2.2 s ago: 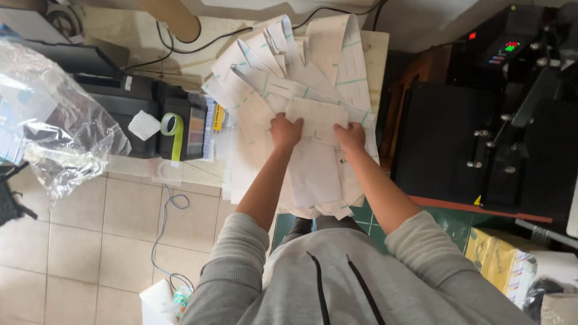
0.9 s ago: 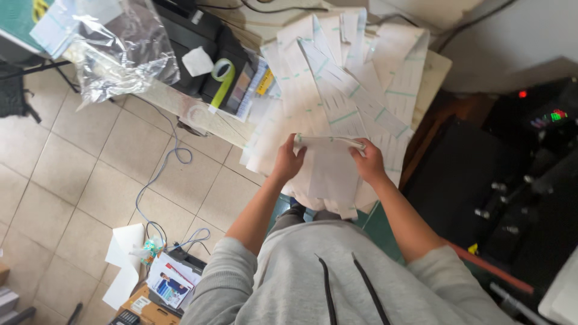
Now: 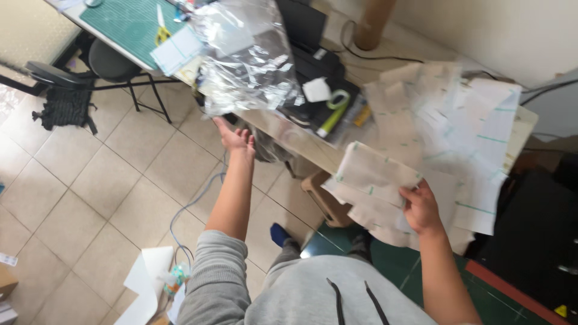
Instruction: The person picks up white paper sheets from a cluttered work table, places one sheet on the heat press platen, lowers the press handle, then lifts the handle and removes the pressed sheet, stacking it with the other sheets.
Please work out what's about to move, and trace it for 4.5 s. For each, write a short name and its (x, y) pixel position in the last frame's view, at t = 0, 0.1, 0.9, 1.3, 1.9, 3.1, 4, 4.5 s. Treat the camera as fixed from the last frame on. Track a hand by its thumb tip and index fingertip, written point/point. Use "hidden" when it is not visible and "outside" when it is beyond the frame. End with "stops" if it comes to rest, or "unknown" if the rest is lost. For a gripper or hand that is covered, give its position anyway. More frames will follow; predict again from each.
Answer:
folded stack of white paper with teal marks: (379, 175) (362, 177) (300, 121) (280, 64) (275, 67) (268, 56) stops
clear plastic bag: (246, 59) (246, 59) (234, 31) outside outside (143, 16) stops
plain white paper sheet: (438, 199) (438, 199) (438, 199) (438, 199) (438, 199) (438, 199) (438, 199) (399, 179)
left hand: (215, 113)/(230, 123) (188, 106)/(207, 117) (213, 41)/(208, 31) outside outside (294, 178)/(295, 173) (397, 228)/(423, 208) (362, 190)/(380, 189)
right hand: (402, 189)/(406, 171) (387, 192)/(392, 174) (328, 137)/(331, 122) (303, 83)/(309, 71) (301, 89)/(317, 83) (308, 233)/(318, 229) (361, 290)/(369, 288) (426, 264)/(429, 262)

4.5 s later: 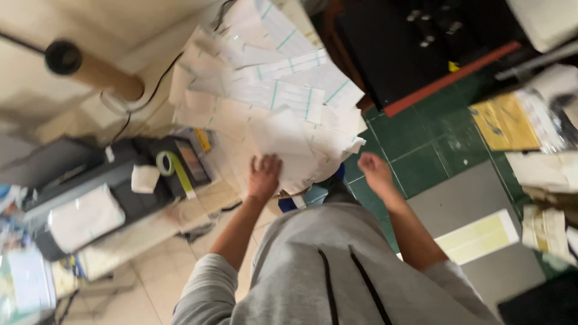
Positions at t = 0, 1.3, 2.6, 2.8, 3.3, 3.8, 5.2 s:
plain white paper sheet: (278, 140) (253, 111) (256, 100) (255, 110) (258, 152) (236, 164) (144, 172)
translucent thin sheet: hidden (245, 166) (249, 159) (251, 151) (258, 148) (235, 151) (145, 166)
left hand: (272, 174)/(280, 158) (271, 128)/(261, 139) (252, 181)/(234, 187) (254, 178)/(251, 176) (266, 178)/(254, 165) (234, 189)/(233, 185) (287, 178)/(284, 173)
right hand: (358, 160)/(360, 154) (354, 120)/(356, 101) (284, 120)/(276, 112) (278, 132)/(271, 127) (280, 150)/(282, 134) (268, 157)/(262, 151) (347, 161)/(347, 150)

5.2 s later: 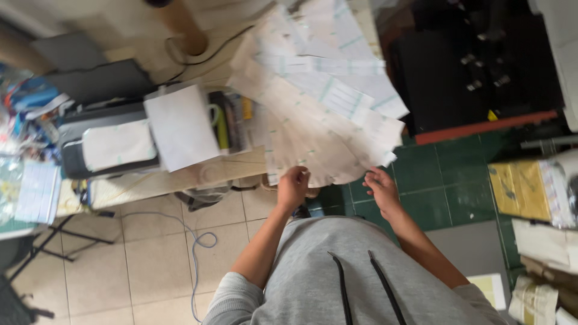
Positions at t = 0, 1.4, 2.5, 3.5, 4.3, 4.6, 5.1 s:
left hand: (307, 175)/(306, 169) (471, 208)/(471, 204) (501, 127)/(494, 122) (498, 126)/(481, 119) (529, 107)/(510, 101) (521, 103)/(504, 98) (513, 111)/(489, 105)
right hand: (367, 177)/(369, 167) (492, 235)/(487, 230) (560, 135)/(546, 135) (546, 91)/(533, 89) (564, 98)/(556, 87) (558, 101)/(549, 91) (554, 99)/(544, 88)

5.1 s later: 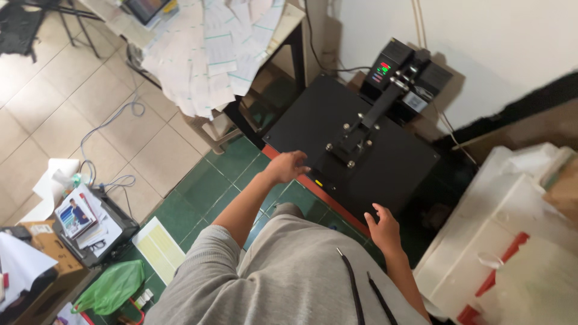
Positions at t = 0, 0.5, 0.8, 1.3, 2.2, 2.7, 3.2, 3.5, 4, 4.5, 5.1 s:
left hand: (307, 171)/(304, 156) (276, 164)/(273, 151) (241, 139)/(237, 130) (218, 110)/(213, 114) (241, 148)/(238, 145) (269, 162)/(270, 157) (290, 187)/(292, 179) (293, 188)/(296, 182) (286, 183)/(288, 171) (277, 195)/(278, 184) (289, 193)/(290, 185)
right hand: (366, 214)/(374, 204) (342, 195)/(350, 184) (318, 185)/(326, 176) (291, 185)/(302, 177) (285, 174)/(296, 168) (291, 182)/(304, 177) (317, 213)/(328, 208) (331, 217)/(342, 211) (332, 217)/(344, 211) (326, 218)/(333, 211) (328, 218)/(337, 210)

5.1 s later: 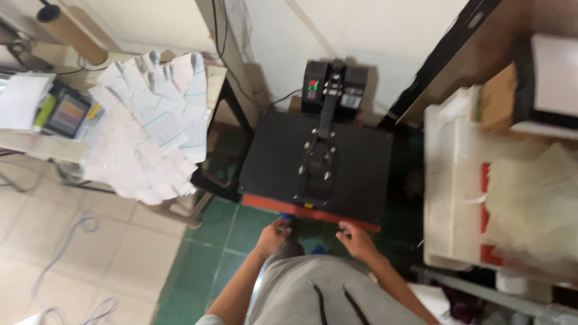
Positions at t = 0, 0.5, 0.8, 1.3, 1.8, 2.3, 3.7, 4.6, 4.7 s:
left hand: (290, 229)/(286, 221) (304, 215)/(300, 205) (297, 217)/(294, 208) (296, 220)/(292, 211) stops
right hand: (336, 234)/(340, 222) (348, 230)/(351, 219) (341, 230)/(343, 220) (340, 228)/(343, 218) (340, 229)/(343, 219) (336, 226)/(339, 216) stops

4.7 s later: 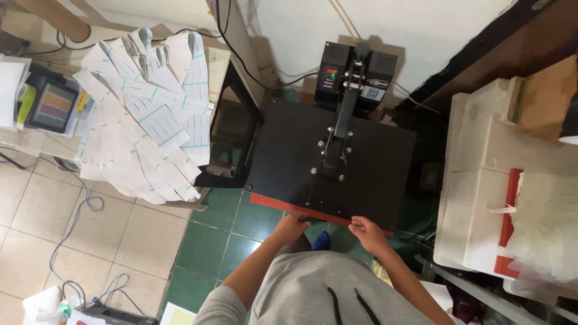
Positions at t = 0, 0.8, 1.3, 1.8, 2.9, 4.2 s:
left hand: (308, 225)/(305, 214) (317, 215)/(315, 205) (314, 229)/(311, 217) (316, 242)/(315, 219) (329, 224)/(326, 227) (335, 219)/(330, 218)
right hand: (350, 226)/(353, 218) (349, 223)/(352, 215) (349, 232)/(353, 223) (348, 237)/(352, 227) (347, 181)/(336, 199) (350, 167)/(341, 183)

